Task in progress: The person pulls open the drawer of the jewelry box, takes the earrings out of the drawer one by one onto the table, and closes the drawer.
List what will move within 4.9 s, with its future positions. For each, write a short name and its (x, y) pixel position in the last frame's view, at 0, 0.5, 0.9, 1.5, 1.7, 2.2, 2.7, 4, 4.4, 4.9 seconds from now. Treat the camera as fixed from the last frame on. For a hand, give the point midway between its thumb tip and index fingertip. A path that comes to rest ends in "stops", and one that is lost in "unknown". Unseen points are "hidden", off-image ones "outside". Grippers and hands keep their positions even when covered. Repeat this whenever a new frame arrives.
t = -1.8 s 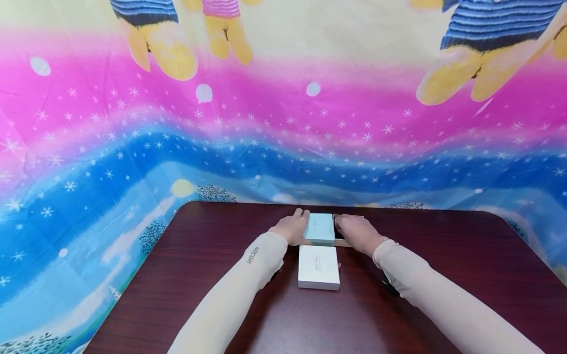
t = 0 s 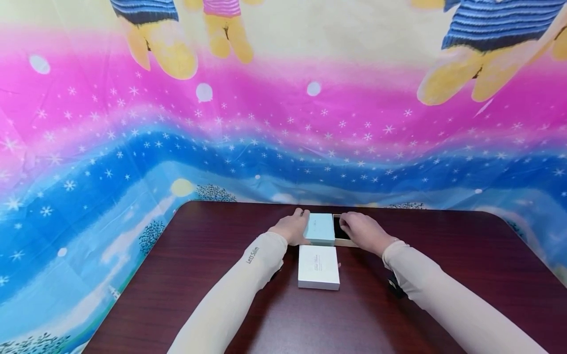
small silver earring: (342, 227) (343, 225) (345, 224) (349, 223) (351, 223) (356, 223) (364, 223) (378, 227) (382, 227) (387, 229)
right hand: (348, 229) (346, 229) (349, 227) (354, 226) (356, 226) (361, 226) (368, 225) (382, 228) (386, 228) (391, 229)

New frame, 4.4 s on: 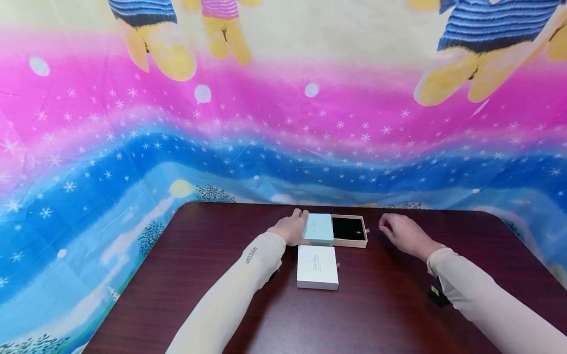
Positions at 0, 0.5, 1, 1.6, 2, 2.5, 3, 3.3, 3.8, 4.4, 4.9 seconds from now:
right hand: (384, 228) (389, 229) (392, 230) (391, 229) (391, 230) (392, 231) stops

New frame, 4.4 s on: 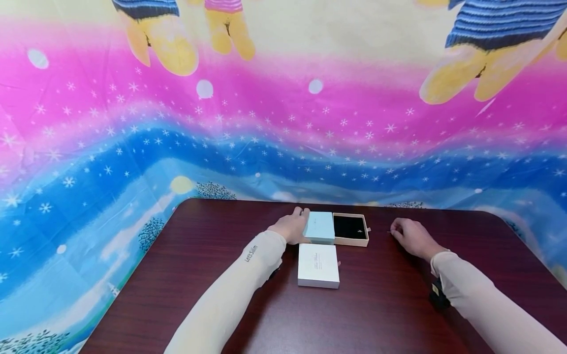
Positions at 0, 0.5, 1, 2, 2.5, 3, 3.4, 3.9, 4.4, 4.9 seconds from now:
right hand: (395, 233) (396, 233) (395, 230) (393, 230) (391, 228) (387, 226) (382, 226) (376, 227) (372, 228) (370, 230)

